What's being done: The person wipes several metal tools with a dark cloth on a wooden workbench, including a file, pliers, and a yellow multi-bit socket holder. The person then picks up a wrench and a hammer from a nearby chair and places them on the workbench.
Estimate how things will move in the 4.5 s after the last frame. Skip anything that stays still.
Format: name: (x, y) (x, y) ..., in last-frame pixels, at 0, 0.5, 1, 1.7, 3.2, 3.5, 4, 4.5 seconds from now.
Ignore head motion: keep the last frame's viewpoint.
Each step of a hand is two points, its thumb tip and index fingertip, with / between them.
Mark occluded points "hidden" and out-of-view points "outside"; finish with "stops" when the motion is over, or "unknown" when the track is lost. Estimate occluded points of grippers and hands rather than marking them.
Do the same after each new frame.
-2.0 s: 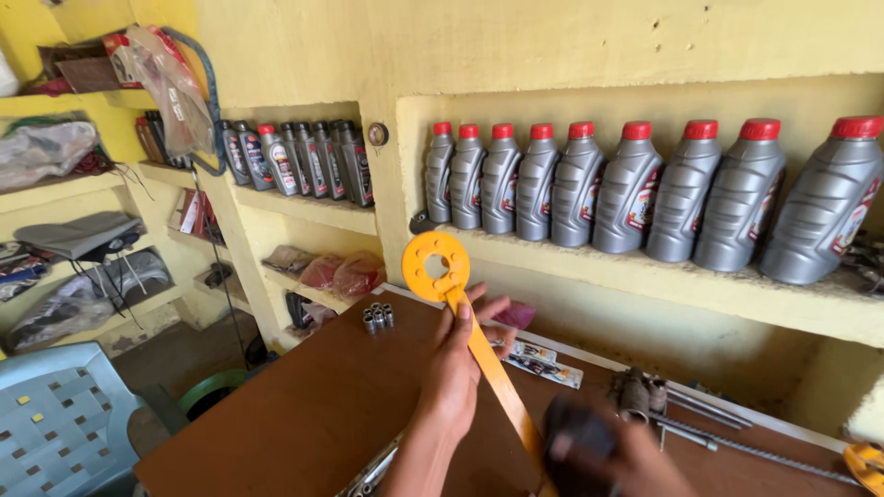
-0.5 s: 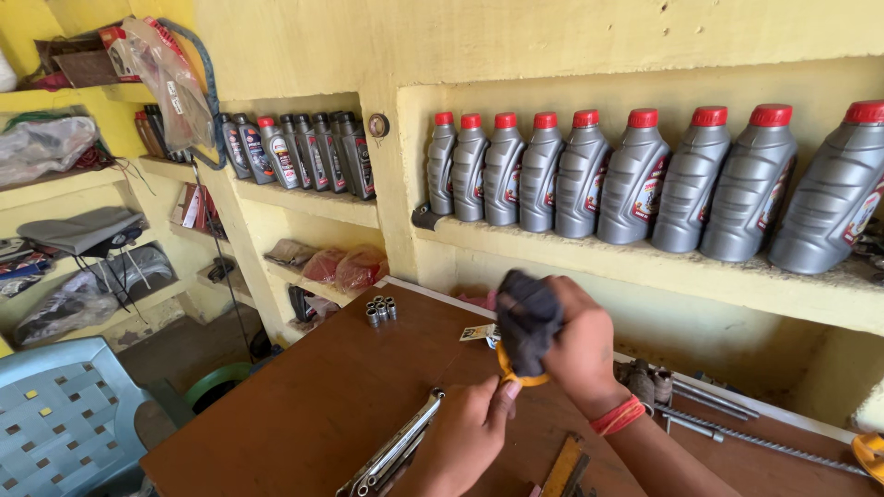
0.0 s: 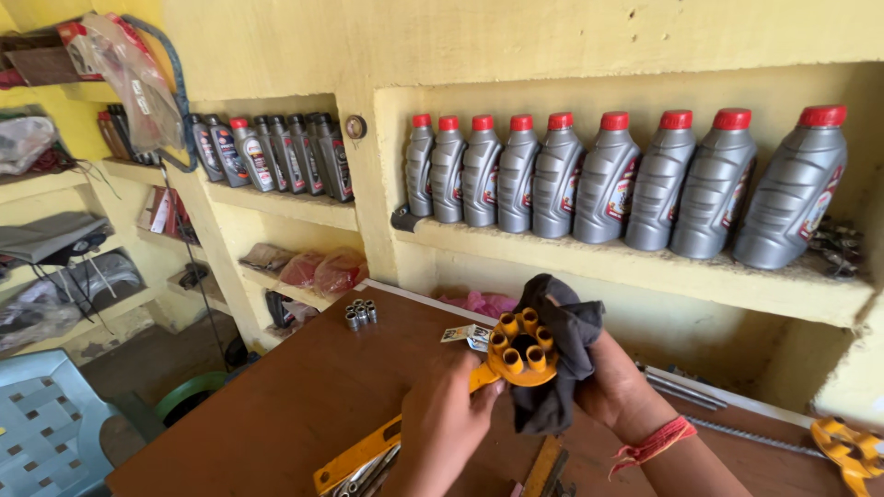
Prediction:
yellow long-handled socket holder tool: (477, 378) (499, 398) (481, 389) (470, 404) (442, 415) (446, 416) (462, 396) (474, 396)
dark cloth: (564, 345) (624, 305) (582, 362) (560, 388) (548, 385) (536, 399) (516, 430) (524, 407)
left hand: (503, 381)/(476, 370) (525, 405)/(523, 401) (489, 397)/(494, 388) (472, 400)/(472, 411) (438, 393)/(445, 410) (443, 397)/(452, 417) (453, 377)/(470, 398) (465, 377)/(483, 393)
right hand: (566, 309)/(541, 309) (645, 281)/(618, 277) (587, 384)/(551, 336) (555, 381)/(532, 344) (544, 368)/(537, 343) (529, 380)/(516, 359) (520, 388)/(502, 372) (521, 369)/(518, 353)

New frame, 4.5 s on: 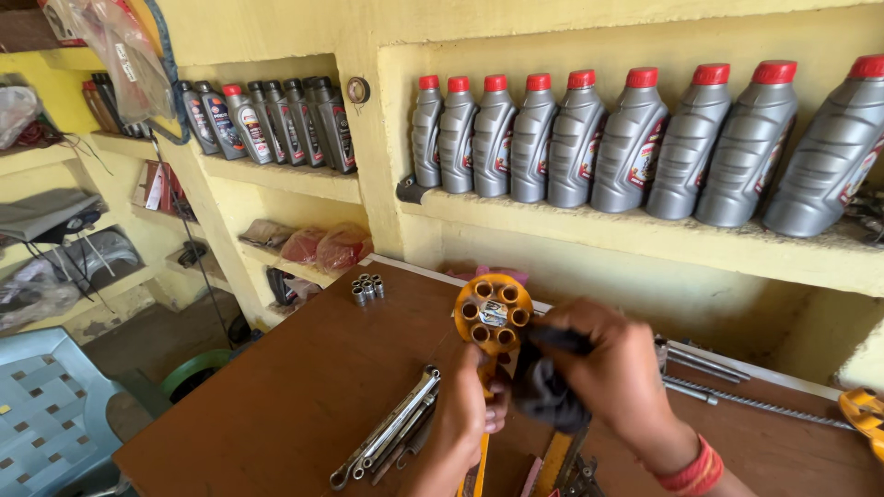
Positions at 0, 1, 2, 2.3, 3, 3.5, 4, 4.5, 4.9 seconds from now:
yellow long-handled socket holder tool: (488, 370) (488, 358) (477, 361) (466, 396) (481, 389) (493, 376) (486, 380) (477, 385) (469, 389)
dark cloth: (548, 380) (526, 393) (510, 405) (538, 398) (526, 409) (537, 412) (509, 365) (517, 328) (582, 309)
left hand: (478, 350)/(497, 367) (476, 350)/(504, 342) (472, 370)/(490, 353) (455, 374)/(471, 389) (447, 353)/(469, 350) (450, 336)/(509, 334) (444, 343)/(516, 325) (489, 341)/(505, 388) (500, 356)/(492, 363)
right hand: (543, 341)/(540, 324) (521, 350)/(533, 321) (524, 361)/(532, 343) (544, 359)/(557, 340) (520, 378)/(526, 359) (542, 388)/(544, 360) (508, 402)/(501, 326) (524, 343)/(534, 301) (605, 288)/(570, 284)

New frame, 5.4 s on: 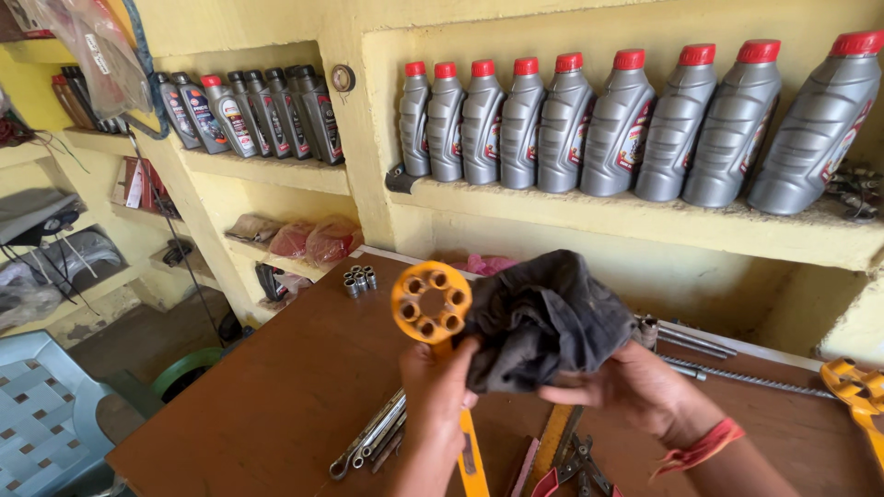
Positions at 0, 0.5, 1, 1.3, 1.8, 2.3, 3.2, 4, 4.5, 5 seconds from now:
yellow long-handled socket holder tool: (442, 351) (445, 349) (465, 351) (481, 347) (469, 346) (454, 344) (470, 355) (473, 351) (477, 326) (474, 309)
dark cloth: (546, 322) (533, 347) (546, 346) (557, 288) (486, 309) (564, 266) (533, 322) (571, 311) (587, 287) (549, 265)
left hand: (476, 341)/(468, 337) (485, 338)/(475, 324) (491, 357)/(489, 317) (488, 364)/(489, 349) (475, 339)/(482, 342) (461, 353)/(469, 331) (467, 358)/(460, 377) (468, 367)/(463, 377) (472, 345)/(472, 344) (467, 329)/(465, 330)
right hand: (584, 326)/(553, 321) (557, 289)/(530, 277) (536, 324)/(528, 310) (540, 302)/(552, 251) (474, 311)/(470, 283) (560, 215)/(554, 207) (519, 332)/(490, 298) (544, 305)/(527, 274) (562, 285)/(558, 256) (543, 269)/(532, 224)

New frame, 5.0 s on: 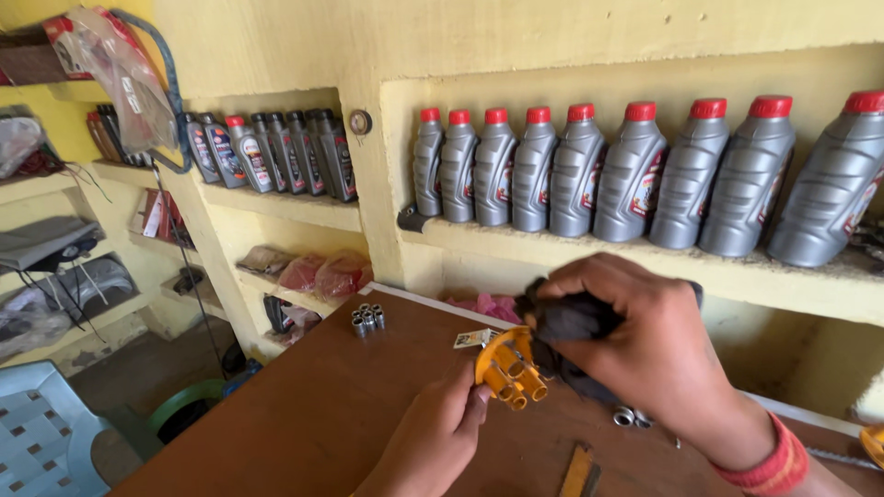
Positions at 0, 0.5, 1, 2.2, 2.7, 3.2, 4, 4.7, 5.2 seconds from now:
yellow long-handled socket holder tool: (490, 370) (481, 381) (488, 403) (490, 437) (483, 434) (483, 418) (487, 408) (509, 408) (522, 423)
dark cloth: (573, 335) (537, 363) (551, 390) (537, 410) (570, 372) (529, 357) (573, 389) (621, 423) (636, 444)
left hand: (483, 392)/(480, 392) (478, 393)/(476, 389) (482, 415)/(475, 416) (474, 457)/(468, 444) (478, 446)/(466, 447) (480, 425)/(470, 435) (486, 386)/(497, 398) (506, 403)/(514, 405) (525, 426)/(524, 429)
right hand: (566, 338)/(555, 292) (537, 403)/(498, 347) (566, 405)/(528, 384) (532, 420)/(500, 394) (537, 359)/(523, 329) (503, 362)/(488, 310) (555, 382)/(547, 336) (575, 403)/(579, 378) (595, 423)/(595, 394)

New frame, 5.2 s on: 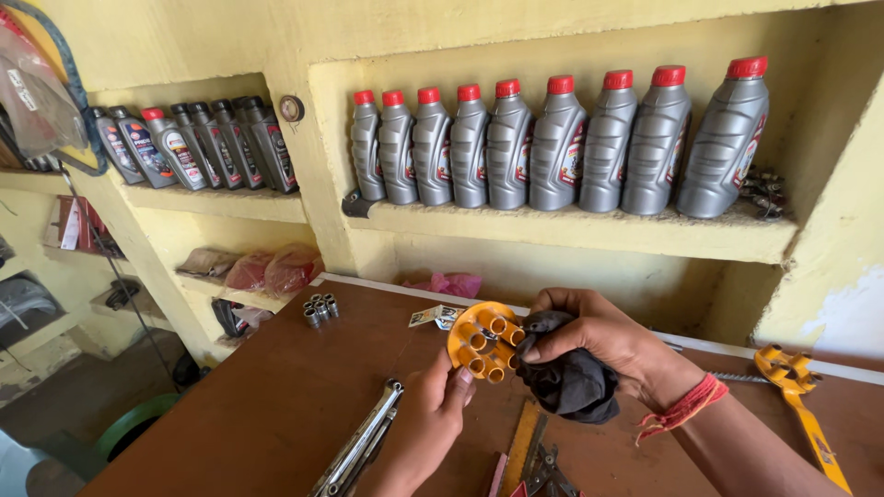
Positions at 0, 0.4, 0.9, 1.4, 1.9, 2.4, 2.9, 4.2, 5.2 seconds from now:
yellow long-handled socket holder tool: (470, 364) (449, 383) (507, 360) (785, 418) outside outside outside outside hidden
dark cloth: (569, 370) (532, 340) (525, 337) (835, 459) outside outside outside (639, 449) hidden
left hand: (474, 369)/(475, 372) (452, 350)/(461, 357) (514, 367)/(517, 382) (712, 376)/(720, 356) (864, 411)/(858, 410) (838, 409)/(840, 411) (793, 400)/(780, 398) (514, 436)/(504, 444) outside/(43, 488)
right hand: (533, 357)/(533, 333) (514, 328)/(531, 298) (530, 351)/(536, 303) (813, 378)/(778, 403) outside (877, 429)/(871, 442) (873, 432)/(869, 444) (603, 422)/(604, 407) (32, 425)/(73, 387)

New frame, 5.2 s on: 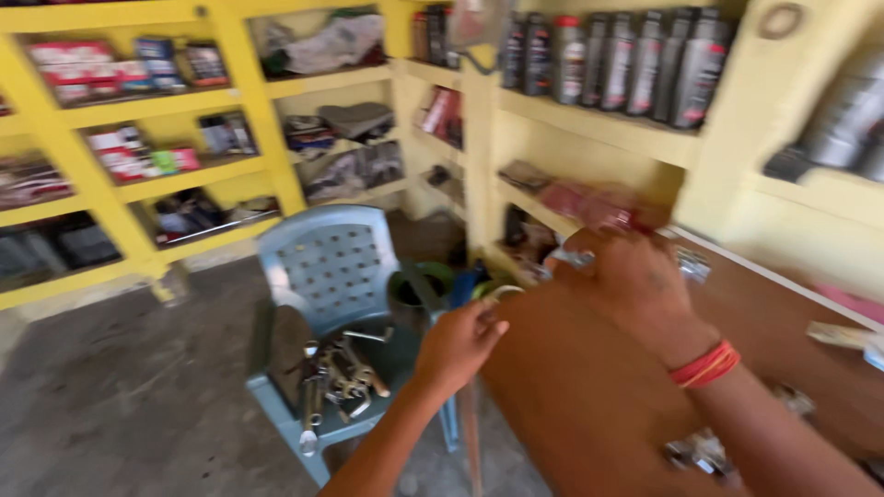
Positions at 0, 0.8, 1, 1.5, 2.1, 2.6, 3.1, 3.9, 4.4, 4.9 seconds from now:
large silver open-end wrench: hidden (381, 380) (381, 380) (381, 380) (371, 382) (354, 356) (396, 257) (611, 315) (603, 383) (584, 381)
left hand: (506, 325)/(492, 313) (326, 291)/(322, 296) (316, 307)/(310, 313) (322, 363)/(320, 367) (323, 361)/(323, 366) (330, 332)/(336, 334) (363, 247)/(365, 252) (579, 294)/(577, 301) (586, 370)/(574, 359) (570, 363)/(562, 354)
right hand: (555, 269)/(575, 252) (342, 232)/(352, 238) (337, 249)/(345, 254) (353, 343)/(356, 344) (350, 359)/(358, 361) (335, 332)/(334, 336) (369, 227)/(369, 233) (605, 251)/(600, 262) (621, 332)/(618, 341) (599, 331)/(599, 346)

